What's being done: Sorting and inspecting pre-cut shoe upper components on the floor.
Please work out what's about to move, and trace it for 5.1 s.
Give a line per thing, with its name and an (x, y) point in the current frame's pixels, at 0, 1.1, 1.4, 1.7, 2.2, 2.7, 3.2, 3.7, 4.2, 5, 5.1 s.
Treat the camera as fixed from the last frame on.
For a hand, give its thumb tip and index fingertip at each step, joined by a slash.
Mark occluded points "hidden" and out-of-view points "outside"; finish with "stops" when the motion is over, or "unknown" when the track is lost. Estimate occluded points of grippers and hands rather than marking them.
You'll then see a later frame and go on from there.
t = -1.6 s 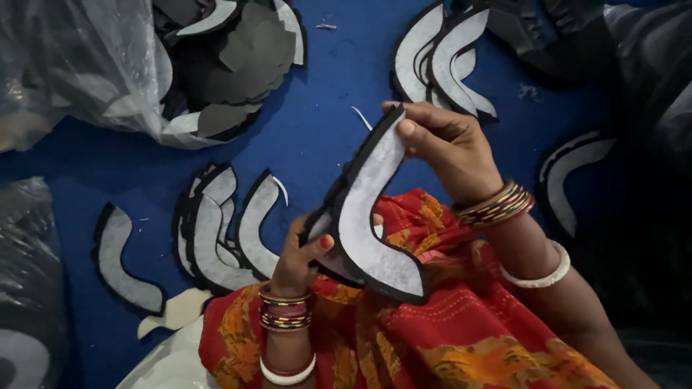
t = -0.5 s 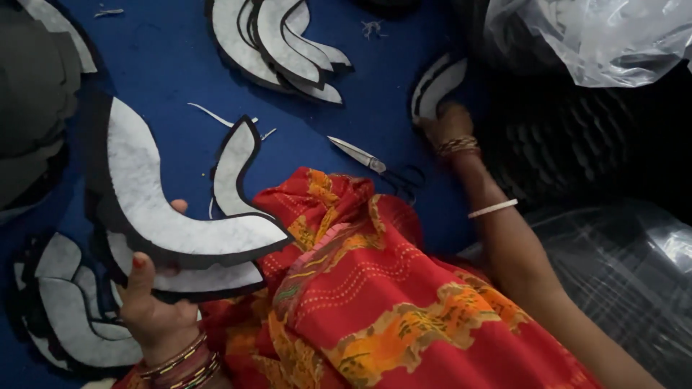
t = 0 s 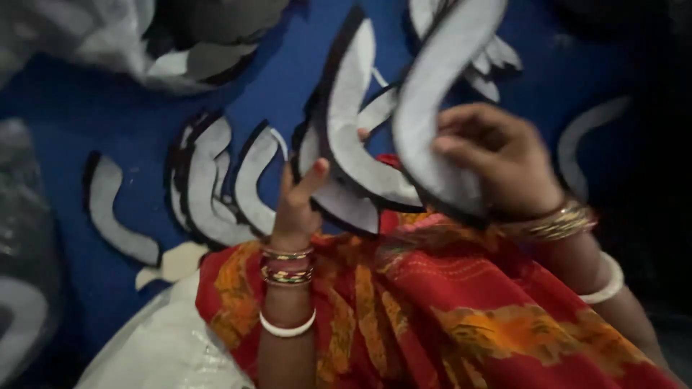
small bunch of curved black-edged grey pieces: (341, 151) (327, 187) (320, 193) (226, 163) (228, 164) (238, 163) (246, 166) (265, 169) (298, 176) (312, 172) (313, 172)
curved grey shoe piece with black edge: (419, 113) (356, 143) (319, 138) (244, 127) (248, 133) (261, 135) (270, 138) (287, 136) (305, 130) (324, 150) (325, 150)
left hand: (309, 198)/(324, 159) (336, 185)/(336, 164) (313, 166)/(313, 135) (215, 154)/(236, 110) (215, 163)/(239, 121) (239, 166)/(253, 122) (248, 159)/(258, 114) (260, 144)/(277, 118) (286, 131)/(302, 118) (293, 128)/(268, 126) (296, 128)/(265, 127)
right hand: (447, 139)/(446, 119) (374, 167)/(378, 153) (368, 164)/(373, 147) (378, 166)/(361, 149) (374, 171)/(362, 146) (381, 166)/(367, 152) (383, 169)/(371, 155) (387, 168)/(372, 156) (378, 182)/(361, 163) (365, 180)/(364, 176) (365, 180)/(365, 179)

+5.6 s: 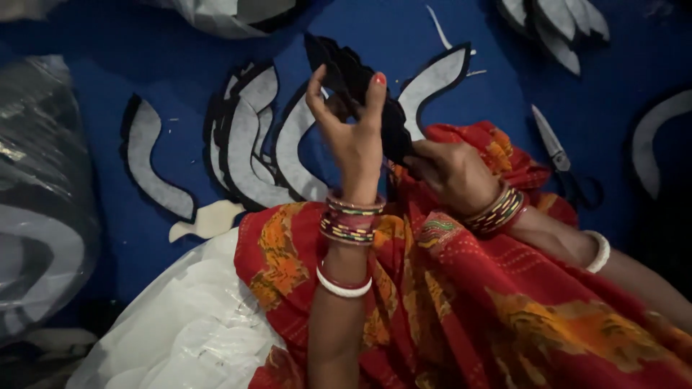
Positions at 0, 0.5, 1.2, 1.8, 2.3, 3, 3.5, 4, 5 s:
small bunch of curved black-edged grey pieces: (344, 92) (380, 94) (320, 147) (311, 110) (300, 119) (376, 127) (364, 177) (366, 177) (258, 120)
curved grey shoe piece with black edge: (384, 108) (395, 57) (355, 145) (390, 107) outside stops
curved grey shoe piece with black edge: (644, 135) (644, 135) (644, 135) (644, 135) (644, 135) (452, 89) (388, 121) (392, 123) (286, 104)
left hand: (379, 85)/(327, 66) (386, 111)/(376, 57) (305, 154)/(365, 135) (297, 132)/(318, 119) (283, 124)/(297, 85) (351, 133)/(376, 84) (348, 138)/(365, 83) (360, 147)/(370, 83) (256, 119)/(287, 79)
right hand: (411, 164)/(415, 158) (399, 186)/(401, 158) (482, 83)/(480, 58) (521, 30)/(533, 15) (619, 42)/(634, 34) (476, 124)/(475, 94) (409, 142)/(414, 125) (412, 147)/(415, 131) (408, 175)/(400, 142)

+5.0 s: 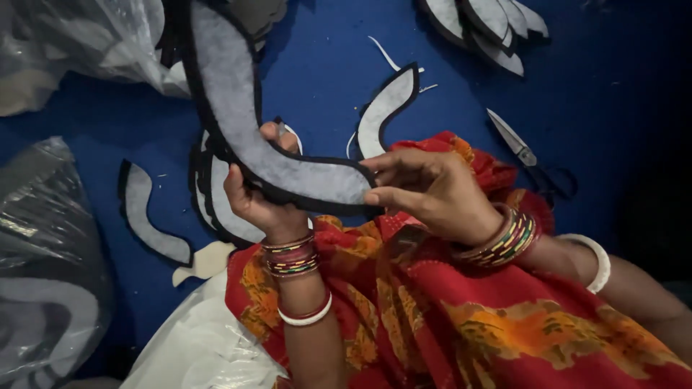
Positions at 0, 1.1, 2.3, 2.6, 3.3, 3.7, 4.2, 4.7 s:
small bunch of curved black-edged grey pieces: (232, 168) (265, 184) (332, 194) (319, 198) (348, 186) (359, 194) (289, 173) (262, 161)
curved grey shoe piece with black edge: (249, 151) (258, 155) (402, 190) (397, 185) (399, 186) (399, 182) (404, 77) outside
left hand: (230, 167)/(253, 127) (237, 160)/(268, 124) (393, 245)/(399, 193) (409, 246)/(402, 192) (384, 246)/(397, 198) (381, 238)/(391, 190) (277, 178)/(283, 148) (247, 167)/(247, 133)
right hand: (373, 195)/(362, 166) (382, 190)/(374, 167) (449, 114)/(421, 97) (482, 116)/(430, 87) (470, 136)/(436, 94) (458, 125)/(431, 92) outside (432, 29)/outside

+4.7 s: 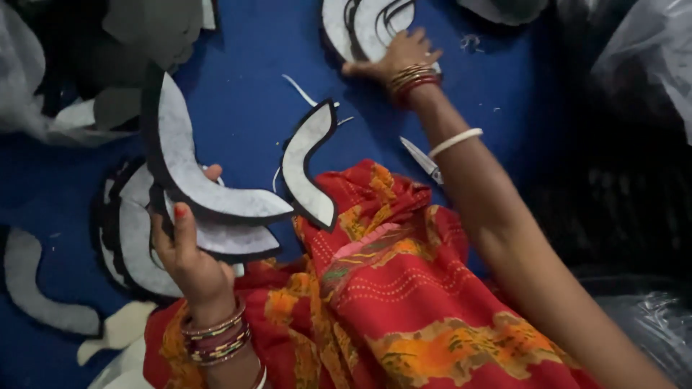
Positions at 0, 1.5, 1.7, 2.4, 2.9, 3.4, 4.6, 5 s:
small bunch of curved black-edged grey pieces: (195, 194) (183, 197) (176, 194) (173, 205) (212, 203) (233, 244) (239, 239) (157, 237)
curved pale shoe piece with black edge: (294, 164) (294, 164) (294, 164) (276, 176) (168, 219) (72, 320) (149, 240) (156, 202)
pile of curved grey shoe pieces: (365, 32) (370, 10) outside (474, 111) stops
left hand: (177, 202)/(174, 166) (160, 208)/(162, 170) (155, 206)/(158, 167) (140, 210)/(144, 167) (174, 215)/(201, 172) (200, 216)/(211, 171) (202, 214)/(208, 168) (133, 228)/(158, 175)
right hand: (353, 68)/(402, 40) (403, 47)/(391, 17) (487, 42)/outside (297, 181)/(317, 169) (306, 169)/(298, 138) (277, 214)/(262, 182) (285, 207)/(289, 178) (292, 227)/(281, 198)

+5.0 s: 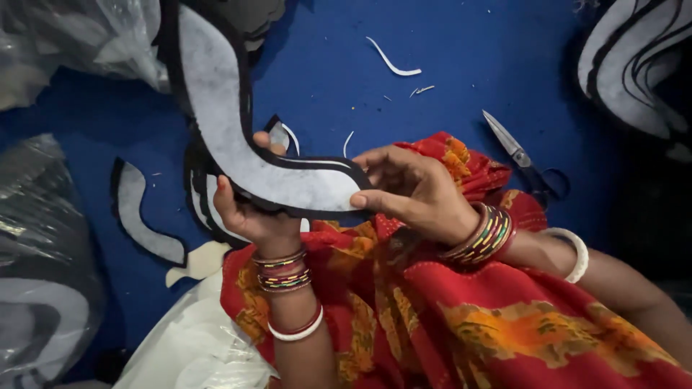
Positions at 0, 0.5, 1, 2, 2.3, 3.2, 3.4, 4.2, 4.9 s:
small bunch of curved black-edged grey pieces: (238, 192) (243, 197) (281, 204) (280, 198) (280, 198) (279, 197) (271, 196) (322, 202) (343, 187)
curved pale shoe piece with black edge: (238, 162) (245, 162) (265, 165) (260, 159) (268, 155) (263, 156) (265, 154) (360, 198) (446, 196)
left hand: (219, 182)/(243, 135) (221, 187)/(247, 142) (239, 175)/(263, 131) (249, 172)/(269, 131) (252, 174)/(271, 134) (250, 176)/(265, 139) (250, 180)/(256, 140) (322, 211)/(315, 177) (374, 253)/(393, 208)
right hand: (361, 199)/(353, 168) (364, 193)/(358, 176) (373, 185)/(369, 182) (375, 178)/(362, 159) (374, 179)/(361, 161) (377, 172)/(367, 156) (379, 172)/(372, 157) (391, 112)/(369, 80) (477, 133)/(399, 106)

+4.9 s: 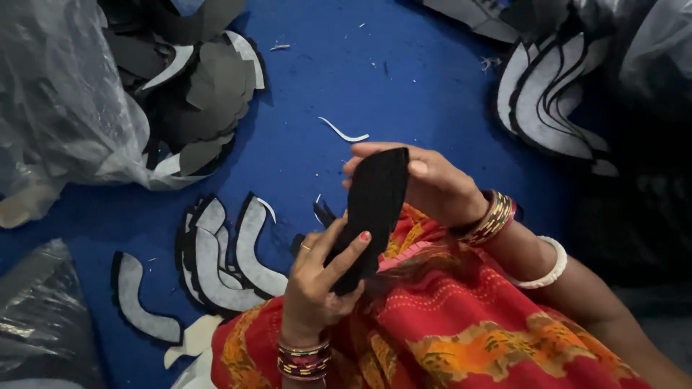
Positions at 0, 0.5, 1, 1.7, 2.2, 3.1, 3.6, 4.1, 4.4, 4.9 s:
small bunch of curved black-edged grey pieces: (324, 221) (336, 240) (305, 385) outside outside outside outside outside outside outside
curved pale shoe piece with black edge: (370, 216) (364, 232) (325, 271) (483, 32) (495, 93) hidden hidden hidden hidden hidden
curved grey shoe piece with loose white strip: (247, 249) (247, 249) hidden hidden hidden (246, 283) (239, 307) (296, 264) (330, 233) (316, 250)
left hand: (361, 277)/(366, 234) (347, 259)/(333, 215) (309, 380)/(288, 272) outside/(123, 359) outside/(101, 357) outside/(30, 388) outside/(64, 356) outside/(76, 348) outside/(85, 357) outside/(94, 354)
right hand: (414, 164)/(356, 151) (408, 150)/(392, 107) (410, 162)/(429, 68) outside (517, 52)/(534, 29) (268, 293)/(274, 274) (231, 295)/(229, 293) (295, 247)/(287, 235) (353, 235)/(347, 205) (338, 242)/(333, 229)

